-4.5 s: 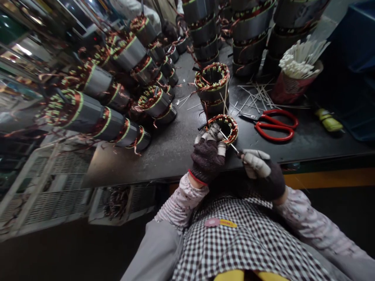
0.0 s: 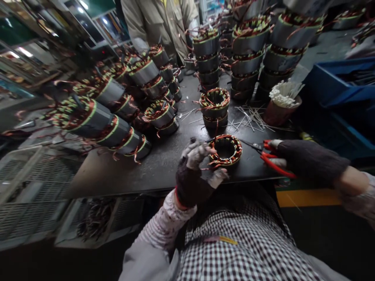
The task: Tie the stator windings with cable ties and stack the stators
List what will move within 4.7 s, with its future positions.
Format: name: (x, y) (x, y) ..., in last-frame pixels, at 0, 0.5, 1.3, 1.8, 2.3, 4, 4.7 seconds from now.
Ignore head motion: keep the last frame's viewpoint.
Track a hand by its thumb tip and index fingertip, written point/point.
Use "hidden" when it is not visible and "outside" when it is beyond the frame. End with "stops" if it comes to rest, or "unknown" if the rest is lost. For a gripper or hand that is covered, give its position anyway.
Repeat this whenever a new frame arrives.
copper-wound stator: (226, 151) (214, 124) (213, 83) stops
copper-wound stator: (159, 114) (159, 114) (159, 114) (185, 135) (217, 153) (220, 149) (219, 150)
red-handled scissors: (268, 155) (256, 138) (257, 139) (257, 135) (263, 138) stops
left hand: (227, 167)/(216, 146) (219, 130)/(218, 128) (181, 92)/(165, 83) (199, 150)/(188, 139) (208, 164)/(214, 152) (222, 157)/(221, 152) (223, 158)/(224, 158)
right hand: (260, 153)/(264, 149) (255, 136)/(254, 133) (260, 138)/(256, 134) (259, 134)/(259, 131) (228, 164)/(220, 154) unknown

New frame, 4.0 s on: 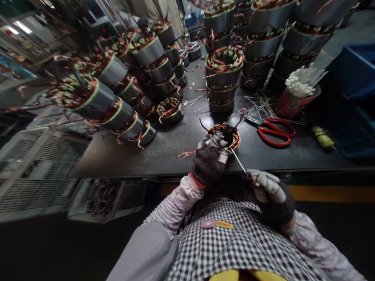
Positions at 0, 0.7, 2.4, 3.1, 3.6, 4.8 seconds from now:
copper-wound stator: (225, 140) (225, 140) (227, 142) (232, 143) (235, 140) (231, 140)
white cable tie: hidden (235, 154) (239, 127) hidden hidden hidden
white cable tie: hidden hidden hidden hidden (248, 167) (241, 150)
left hand: (226, 148)/(226, 142) (227, 149)/(228, 148) (214, 149)/(227, 152) (231, 158)/(237, 157) (229, 149)/(233, 139) (236, 150)/(238, 150)

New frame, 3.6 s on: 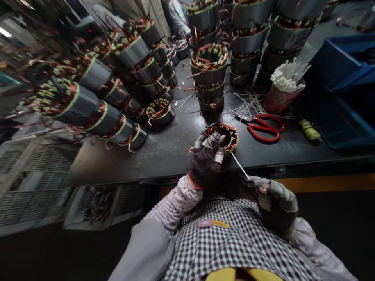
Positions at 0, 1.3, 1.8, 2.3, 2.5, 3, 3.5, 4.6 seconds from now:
white cable tie: (240, 165) (233, 149) (234, 152) (230, 142) (229, 138) hidden hidden hidden
white cable tie: hidden hidden hidden hidden hidden (313, 100) (231, 166) (244, 183)
left hand: (220, 148)/(223, 139) (227, 149)/(228, 149) (228, 150)/(229, 146) (228, 152)/(229, 147) (215, 137)/(203, 127) (212, 141)/(207, 132) (220, 146)/(225, 146) (220, 151)/(220, 140)
right hand: (252, 189)/(249, 188) (230, 152)/(230, 151) (234, 151)/(230, 152) (220, 123)/(218, 127) (292, 97)/(293, 99) (322, 105)/(309, 101) (240, 191)/(236, 183) (232, 169)/(226, 159)

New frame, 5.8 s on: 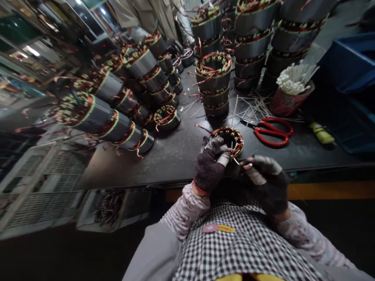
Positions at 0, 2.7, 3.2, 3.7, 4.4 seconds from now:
copper-wound stator: (227, 144) (231, 149) (230, 149) (232, 149) (212, 44)
red-handled scissors: (269, 130) (282, 155) (272, 162) (267, 136) (261, 132)
left hand: (225, 151)/(229, 144) (228, 165)/(222, 149) (231, 168)/(222, 146) (237, 168)/(235, 158) (217, 10)/(209, 46)
right hand: (243, 164)/(243, 159) (265, 156)/(271, 154) (269, 168)/(266, 154) (263, 138)/(268, 132) (260, 133)/(259, 129)

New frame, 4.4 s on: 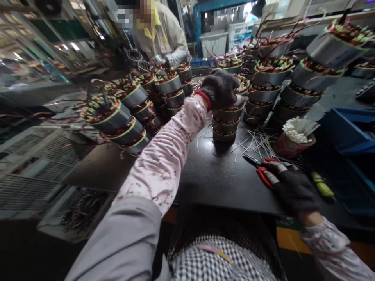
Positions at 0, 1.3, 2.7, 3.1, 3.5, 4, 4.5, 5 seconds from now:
copper-wound stator: hidden (224, 168) (201, 162) (222, 175) (225, 173) (221, 171) stops
white cable tie: hidden hidden hidden (249, 203) (235, 189) (233, 180) (233, 184) (232, 181)
left hand: (243, 68)/(231, 88) (218, 167)/(224, 170) (230, 189)/(231, 176) (225, 180)/(227, 175) (228, 177)/(230, 171) (231, 181)/(235, 177) stops
right hand: (263, 169)/(261, 164) (243, 165)/(249, 161) unknown

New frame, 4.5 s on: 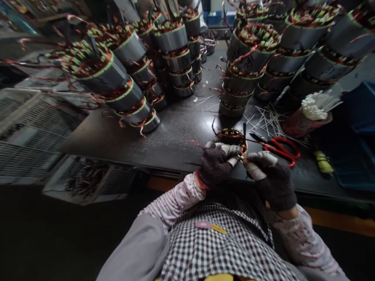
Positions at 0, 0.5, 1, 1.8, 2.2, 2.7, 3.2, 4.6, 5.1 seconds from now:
copper-wound stator: (231, 144) (232, 143) (232, 143) (230, 142) (231, 141) (237, 148) (236, 150) (237, 150) (235, 147)
white cable tie: (241, 157) (240, 154) (240, 155) (241, 151) (241, 157) (262, 152) (241, 133) hidden hidden
left hand: (238, 156)/(243, 151) (238, 155)/(242, 150) (239, 154)/(242, 150) (239, 156)/(242, 153) (239, 159)/(240, 152) (233, 161)/(233, 148) (221, 157)/(231, 163) (235, 161)/(238, 158) (238, 157)/(242, 153)
right hand: (242, 157)/(241, 156) (241, 159)/(239, 157) (242, 159)/(240, 157) (242, 156)/(237, 153) (249, 157)/(248, 159) (261, 144)/(260, 141) (237, 149)/(235, 143) (315, 121)/(318, 115) (274, 188)/(268, 181)

